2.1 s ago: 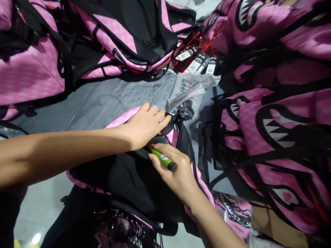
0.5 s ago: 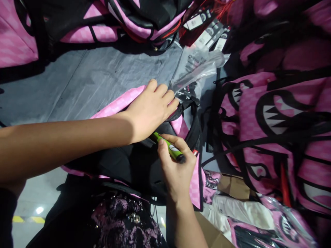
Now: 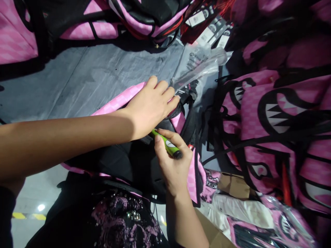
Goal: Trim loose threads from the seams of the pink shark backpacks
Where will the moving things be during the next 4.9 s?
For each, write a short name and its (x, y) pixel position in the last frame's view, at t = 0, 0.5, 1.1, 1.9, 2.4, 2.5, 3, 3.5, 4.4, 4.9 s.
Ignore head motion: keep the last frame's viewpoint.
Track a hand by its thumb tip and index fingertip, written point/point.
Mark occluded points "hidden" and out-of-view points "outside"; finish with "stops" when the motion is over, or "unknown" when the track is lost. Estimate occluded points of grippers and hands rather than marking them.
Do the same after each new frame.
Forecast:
green marker-style pen: (167, 143) (167, 144) (164, 144) (152, 141) (143, 143) (136, 144) (116, 138) (116, 134) stops
pink shark backpack: (133, 153) (134, 154) (139, 159) (152, 166) (153, 164) (154, 164) (141, 160) stops
left hand: (162, 110)/(174, 100) (161, 110)/(173, 100) (157, 112)/(175, 98) (125, 109)/(161, 85) (112, 109)/(152, 85) (110, 110)/(149, 84) (92, 112)/(122, 80) (96, 109)/(123, 82) stops
right hand: (160, 138)/(158, 134) (159, 138)/(158, 136) (159, 139)/(157, 136) (144, 137)/(143, 133) (132, 142)/(133, 132) (127, 145)/(126, 134) (110, 138)/(107, 131) (109, 134)/(104, 127) (110, 133)/(101, 125) (110, 132)/(104, 124)

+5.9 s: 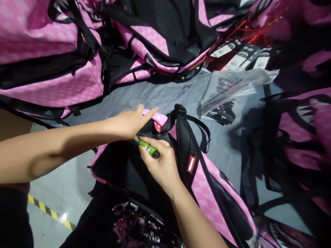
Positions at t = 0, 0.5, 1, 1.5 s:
pink shark backpack: (168, 178) (155, 173) stops
right hand: (142, 147)/(138, 140) (143, 149)/(139, 145) (215, 119)/(217, 111) (229, 119)/(225, 119)

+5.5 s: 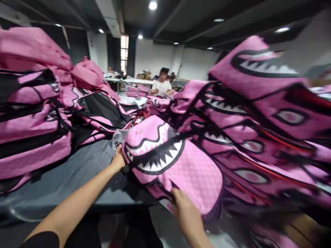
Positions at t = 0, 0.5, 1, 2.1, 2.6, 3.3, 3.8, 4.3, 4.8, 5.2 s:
green marker-style pen: hidden hidden hidden hidden hidden (50, 247) (80, 221) (117, 188) (125, 188) (128, 174)
pink shark backpack: (173, 164) (171, 161) (169, 158) (163, 154) stops
pink shark backpack: (98, 110) (98, 110) (98, 110) hidden hidden (83, 195) (92, 195) (89, 192) (89, 185) (85, 180)
clear plastic bag of tags: hidden (133, 135) (95, 151) (104, 140) (105, 138) (108, 135) stops

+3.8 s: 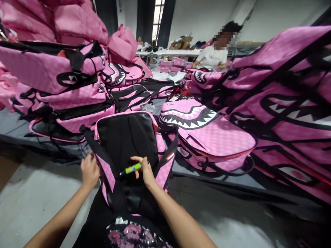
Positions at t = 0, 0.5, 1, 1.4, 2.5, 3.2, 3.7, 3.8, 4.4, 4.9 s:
green marker-style pen: (132, 169) (158, 154) (165, 156) (169, 144) (169, 142) (171, 142) (170, 142) (168, 142) (178, 144) (155, 151)
pink shark backpack: (132, 157) (133, 151) (133, 145) (131, 141) (129, 134) (129, 132) (129, 133) (128, 134) (135, 148) (140, 162)
left hand: (97, 161)/(94, 151) (152, 136)/(150, 130) (149, 125)/(142, 122) (150, 144)/(149, 138) (151, 139)/(147, 141) (150, 138)/(147, 141) (151, 139)/(147, 142) (151, 141)/(147, 143) (147, 147)/(143, 140) (142, 153)/(141, 152)
right hand: (146, 154)/(132, 155) (154, 153)/(156, 148) (159, 153)/(163, 147) (162, 140)/(161, 144) (160, 140)/(160, 145) (160, 142)/(161, 144) (160, 142)/(161, 144) (160, 141)/(160, 144) (165, 141)/(166, 142) (148, 149)/(145, 142)

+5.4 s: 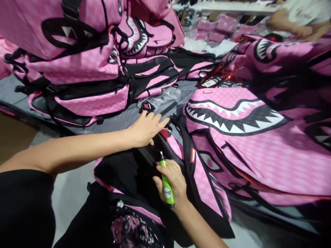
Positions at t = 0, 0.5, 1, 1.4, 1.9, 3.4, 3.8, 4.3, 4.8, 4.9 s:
green marker-style pen: (166, 180) (183, 166) (176, 163) (169, 157) (167, 159) (172, 156) (170, 155) (170, 155) (167, 159) (159, 158)
pink shark backpack: (158, 180) (158, 173) (152, 165) (150, 162) (148, 161) (145, 157) (146, 155) (148, 155) (155, 165) (153, 167)
left hand: (152, 143)/(169, 119) (161, 142)/(182, 131) (163, 140)/(181, 126) (167, 141)/(181, 126) (163, 141)/(180, 127) (168, 144)/(182, 126) (170, 144)/(182, 125) (161, 139)/(179, 125) (150, 143)/(166, 117) (146, 145)/(161, 118)
right hand: (157, 176)/(158, 167) (171, 164)/(169, 157) (167, 159)/(162, 153) (163, 155)/(162, 152) (161, 155)/(161, 152) (163, 151)/(165, 150) (162, 151)/(163, 149) (161, 149)/(162, 149) (158, 152)/(159, 151) (154, 153)/(155, 151)

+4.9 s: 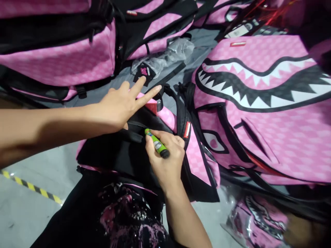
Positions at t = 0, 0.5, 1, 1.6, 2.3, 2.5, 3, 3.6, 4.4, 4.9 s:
green marker-style pen: (156, 143) (158, 144) (134, 134) (138, 135) (137, 134) (136, 133) (136, 135) (184, 147) (165, 81) (160, 63)
pink shark backpack: (147, 152) (154, 157) (151, 153) (147, 151) (147, 150) (147, 149) (146, 149) (141, 150) (137, 142) (138, 143)
left hand: (140, 126)/(161, 86) (121, 116)/(154, 90) (119, 114)/(146, 85) (120, 114)/(144, 88) (120, 114)/(144, 88) (120, 114)/(144, 88) (120, 114)/(144, 89) (120, 115)/(145, 88) (114, 118)/(142, 91) (119, 116)/(142, 92)
right hand: (150, 136)/(150, 134) (147, 139)/(149, 135) (130, 135)/(127, 128) (131, 133)/(131, 125) (131, 134)/(128, 126) (131, 133)/(127, 126) (130, 133)/(127, 125) (164, 131)/(160, 126) (145, 83)/(147, 74) (155, 67)/(152, 67)

